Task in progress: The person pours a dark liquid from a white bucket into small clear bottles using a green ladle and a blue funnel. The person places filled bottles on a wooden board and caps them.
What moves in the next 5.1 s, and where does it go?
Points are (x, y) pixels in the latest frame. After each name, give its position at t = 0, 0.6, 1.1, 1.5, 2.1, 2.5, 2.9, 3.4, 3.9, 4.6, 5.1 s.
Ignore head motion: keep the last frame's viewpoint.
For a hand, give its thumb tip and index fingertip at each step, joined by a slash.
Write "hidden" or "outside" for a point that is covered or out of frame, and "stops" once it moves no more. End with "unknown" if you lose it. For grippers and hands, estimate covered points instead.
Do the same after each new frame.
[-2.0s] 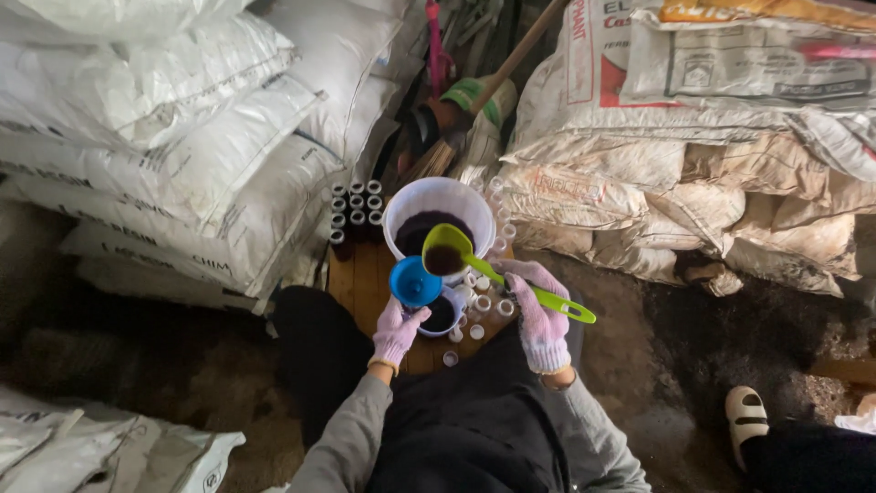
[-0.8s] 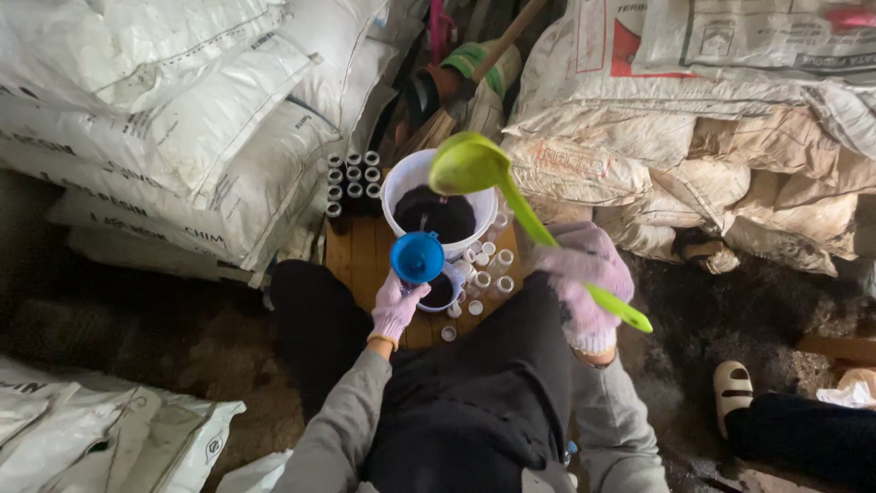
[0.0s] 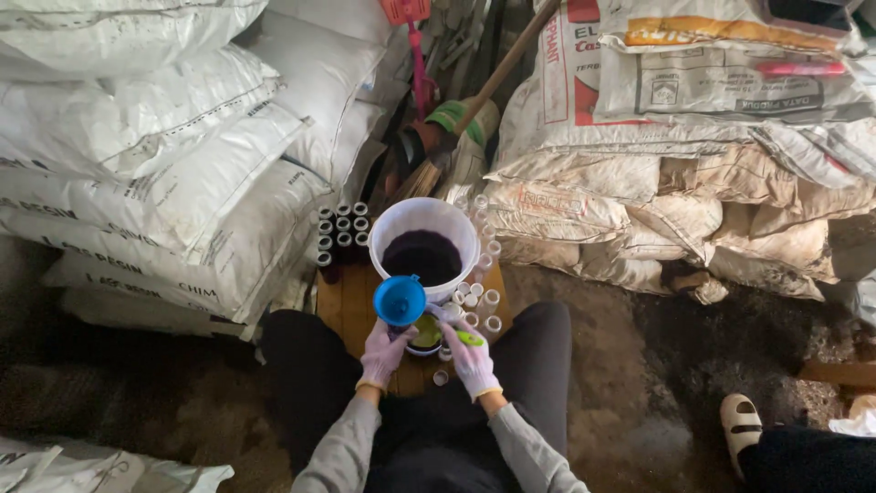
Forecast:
green ladle: (446, 333) (460, 338) (457, 334) (459, 339) (451, 351) (454, 356) (486, 325) (470, 294) (477, 272) (451, 337) (459, 338)
left hand: (421, 327)/(404, 324) (421, 325)/(405, 319) (419, 326)/(407, 320) (423, 329)/(406, 322) (413, 345)/(403, 326) (411, 345)/(401, 324) (414, 330)/(400, 327) stops
right hand: (443, 332)/(438, 322) (450, 334)/(445, 328) (445, 335)/(441, 331) (449, 337)/(445, 333) (443, 354)/(437, 350) (452, 361)/(446, 348) (501, 319)/(484, 318) (480, 311)/(472, 308) (492, 316)/(479, 295) (434, 334)/(433, 328) (441, 331)/(435, 327)

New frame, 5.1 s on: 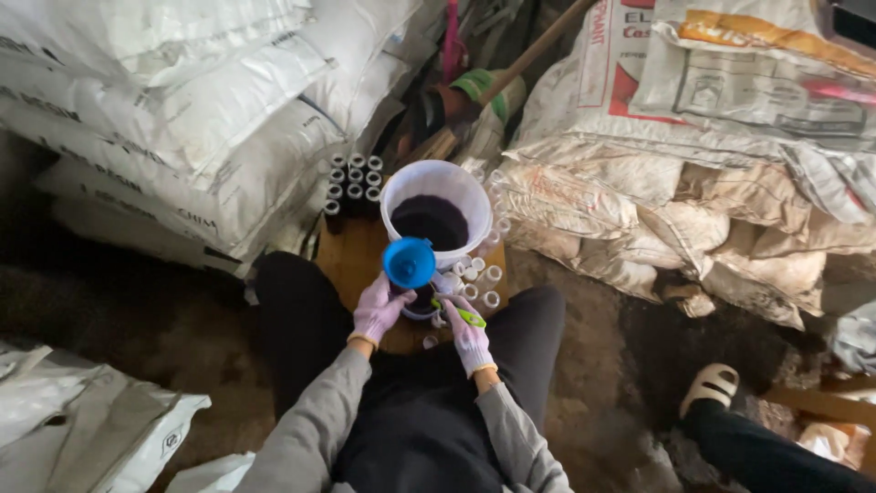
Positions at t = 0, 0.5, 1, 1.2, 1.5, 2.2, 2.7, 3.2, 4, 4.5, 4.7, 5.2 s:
green ladle: (457, 311) (456, 311) (455, 309) (461, 309) (445, 313) (457, 308) (447, 319) (431, 322) (460, 327) (434, 329) (431, 329) (449, 322)
blue funnel: (408, 263) (411, 263) (407, 261) (403, 258) (406, 261) (397, 259) (400, 265) (395, 264) (399, 271) (393, 275) (400, 278) (390, 269)
small clear bottle of dark liquid: (401, 292) (401, 291) (397, 289) (395, 287) (396, 290) (392, 290) (394, 294) (392, 295) (394, 301) (388, 307) (394, 309) (389, 302)
left hand: (415, 291)/(401, 284) (416, 294)/(402, 285) (413, 291)/(400, 281) (411, 287)/(398, 277) (411, 286)/(397, 276) (412, 287)/(398, 282) (405, 299)/(397, 274) (407, 302)/(397, 280) (409, 306)/(398, 281) stops
right hand: (441, 301)/(434, 296) (439, 305)/(435, 297) (442, 306)/(437, 292) (451, 300)/(446, 287) (432, 319)/(427, 305) (448, 308)/(442, 291) (435, 329)/(430, 314) (418, 327)/(414, 320) (455, 330)/(444, 316) (424, 343)/(418, 332) (418, 338)/(414, 331) (436, 327)/(425, 313)

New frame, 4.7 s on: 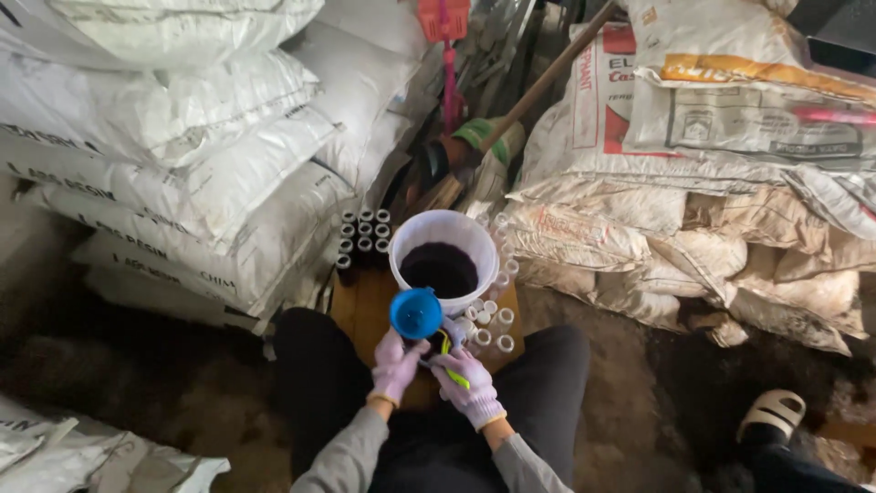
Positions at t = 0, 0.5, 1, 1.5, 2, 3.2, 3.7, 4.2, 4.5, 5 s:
green ladle: (448, 362) (465, 353) (476, 356) (459, 360) (478, 359) (449, 356) (478, 358) (467, 356) (462, 347) (467, 343)
small clear bottle of dark liquid: (412, 344) (407, 337) (408, 334) (412, 341) (411, 339) (413, 332) (419, 335) (416, 333) stops
left hand: (424, 346)/(414, 327) (423, 343)/(408, 320) (423, 339)/(411, 321) (424, 345)/(416, 327) (426, 343)/(411, 323) (425, 341)/(416, 325) (426, 339)/(413, 317) (431, 334)/(416, 326) stops
right hand: (435, 371)/(432, 364) (453, 359)/(442, 346) (470, 359)/(461, 349) (447, 373)/(440, 364) (460, 355)/(452, 347) (438, 365)/(434, 355) (466, 356)/(455, 345) (454, 362)/(450, 352) (454, 359)/(450, 351) (457, 348)/(454, 337)

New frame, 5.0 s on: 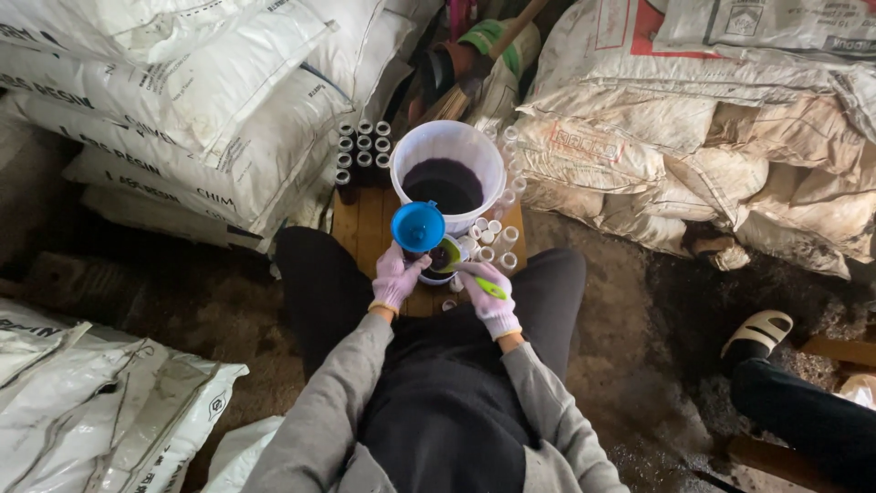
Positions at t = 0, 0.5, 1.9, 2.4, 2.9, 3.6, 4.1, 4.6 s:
green ladle: (468, 273) (500, 266) (488, 240) (450, 274) (470, 265) (423, 242) (458, 232) (448, 262)
right hand: (458, 277)/(455, 267) (520, 249)/(510, 246) (511, 245)/(506, 235) (449, 288)/(446, 273) (479, 271)/(473, 260) (486, 291)/(476, 263) (506, 294)/(491, 271) (467, 271)/(476, 249)

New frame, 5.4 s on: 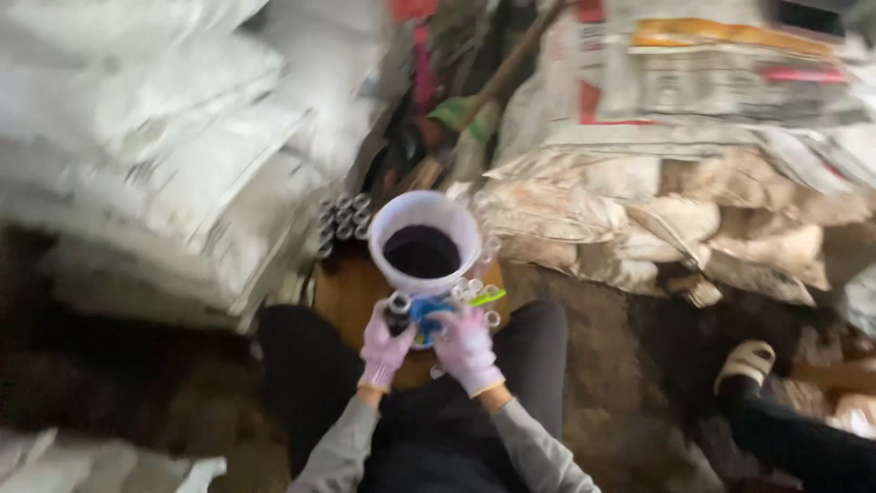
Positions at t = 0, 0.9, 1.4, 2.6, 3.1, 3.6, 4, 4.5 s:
blue funnel: (428, 318) (410, 330) stops
small clear bottle of dark liquid: (397, 314) (440, 284) (412, 281) (417, 268) (419, 271) (413, 262) (409, 272) (370, 280)
left hand: (417, 311)/(400, 299) (454, 302)/(449, 309) (404, 279)/(411, 257) (421, 267)/(442, 263) (410, 280)/(411, 263) (419, 280)/(403, 247) (395, 258)/(406, 265) (412, 314)/(400, 276)
right hand: (433, 326)/(431, 312) (404, 257)/(417, 265) (380, 227)/(380, 231) (394, 282)/(416, 208) (401, 313)/(406, 249) (407, 330)/(406, 229) (413, 257)/(396, 231) (380, 282)/(378, 259)

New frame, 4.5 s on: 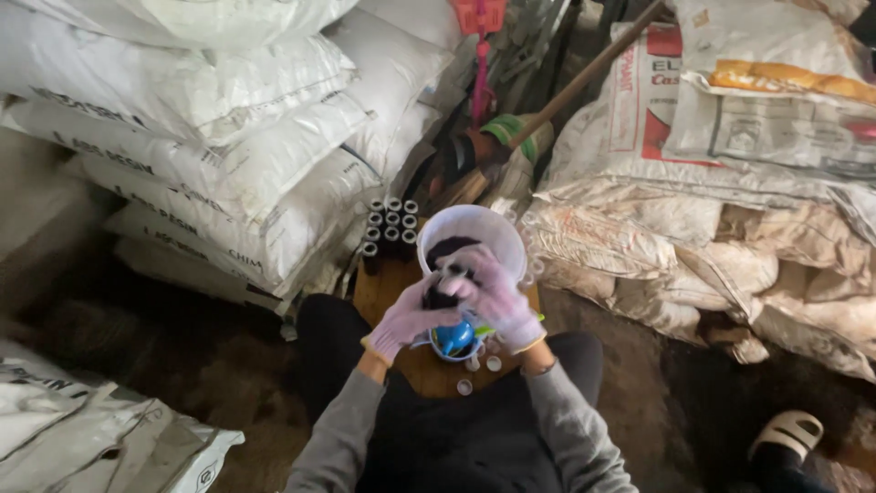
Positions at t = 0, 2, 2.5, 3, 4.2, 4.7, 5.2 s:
small clear bottle of dark liquid: (445, 289) (403, 255) stops
small empty clear bottle: hidden hidden hidden hidden hidden (516, 328) (483, 324)
left hand: (465, 323)/(459, 282) (372, 275)/(377, 254) (333, 270)/(339, 259) (478, 315)/(476, 305) (553, 328)/(559, 316) (530, 334)/(522, 325) (498, 334)/(498, 307)
right hand: (445, 288)/(444, 264) (399, 276)/(419, 274) (412, 330)/(404, 325) (520, 300)/(508, 308) (574, 314)/(574, 315) (515, 316)/(516, 304) (525, 313)/(532, 304)

